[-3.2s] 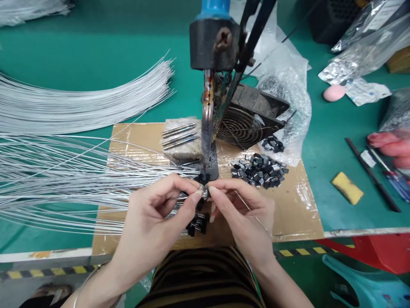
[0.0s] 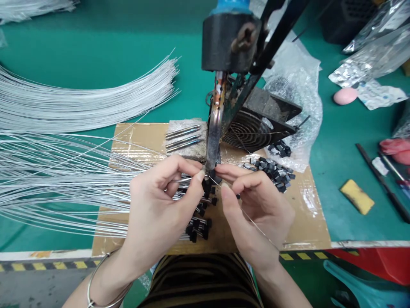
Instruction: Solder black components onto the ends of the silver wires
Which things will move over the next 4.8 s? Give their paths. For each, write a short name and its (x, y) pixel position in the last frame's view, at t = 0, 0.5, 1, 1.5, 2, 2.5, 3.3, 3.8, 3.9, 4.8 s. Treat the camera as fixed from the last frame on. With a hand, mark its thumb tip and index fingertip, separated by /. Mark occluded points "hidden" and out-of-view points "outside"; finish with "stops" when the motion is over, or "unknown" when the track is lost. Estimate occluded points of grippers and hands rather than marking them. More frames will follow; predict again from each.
thin solder wire: (247, 216) (246, 216) (246, 216) (245, 224) (245, 225) (244, 225) (243, 226) stops
right hand: (223, 189)/(231, 199) (221, 188)/(228, 197) (221, 190)/(228, 198) (219, 194)/(226, 200) (218, 193)/(225, 198) (218, 194)/(223, 196) (217, 193)/(222, 196) (215, 195)/(220, 196) stops

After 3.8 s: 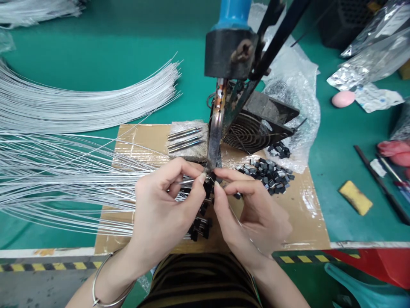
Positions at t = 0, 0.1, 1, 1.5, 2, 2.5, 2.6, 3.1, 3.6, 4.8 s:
thin solder wire: (242, 226) (242, 226) (242, 226) (242, 226) (241, 224) (264, 213) (258, 200) (250, 206) (248, 211) (249, 219)
right hand: (216, 194)/(221, 195) (216, 193)/(221, 194) (216, 192)/(220, 192) (216, 191)/(219, 191) (217, 191)/(220, 191) (251, 183)/(237, 177) (259, 187)/(239, 172) (246, 188)/(242, 188) (241, 191)/(236, 197) (222, 191)/(229, 200)

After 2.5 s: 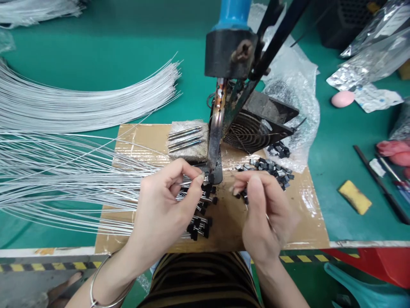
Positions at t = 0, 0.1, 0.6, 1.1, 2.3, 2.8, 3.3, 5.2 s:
thin solder wire: (264, 212) (258, 199) (250, 205) (247, 210) (249, 217) (249, 217) (249, 217) hidden
right hand: (250, 182)/(237, 176) (259, 186)/(239, 171) (246, 187)/(242, 188) (241, 190)/(236, 196) (222, 190)/(229, 199) (223, 191)/(229, 199) (223, 191)/(229, 199) outside

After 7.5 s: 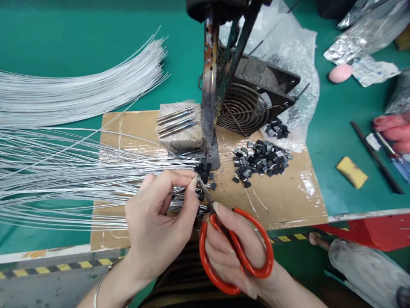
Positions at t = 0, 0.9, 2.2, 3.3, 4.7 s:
right hand: (216, 201)/(226, 255) (216, 194)/(224, 240) (222, 195)/(232, 249) (220, 193)/(225, 242) (219, 203)/(229, 259)

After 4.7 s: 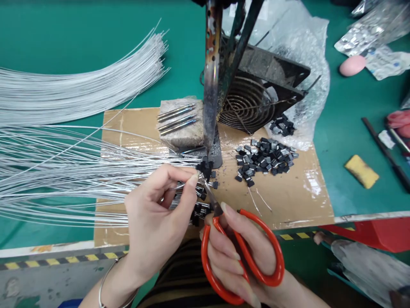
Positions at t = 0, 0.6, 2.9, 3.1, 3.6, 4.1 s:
red-handled scissors: (231, 238) (230, 235) (409, 149) stops
thin solder wire: (263, 200) (263, 200) hidden hidden (247, 207) (255, 193)
silver wires with black component: (199, 175) (201, 176) (201, 170) (203, 168) (206, 166) (205, 164)
left hand: (195, 179)/(196, 184) (194, 183)/(195, 185) (198, 171)/(197, 178) (201, 169)/(198, 176) (205, 165)/(200, 173) (203, 162)/(198, 171)
right hand: (221, 202)/(231, 259) (223, 197)/(233, 254) (377, 187)/(321, 186) (267, 181)/(248, 185) (223, 187)/(231, 200) (230, 174)/(238, 178)

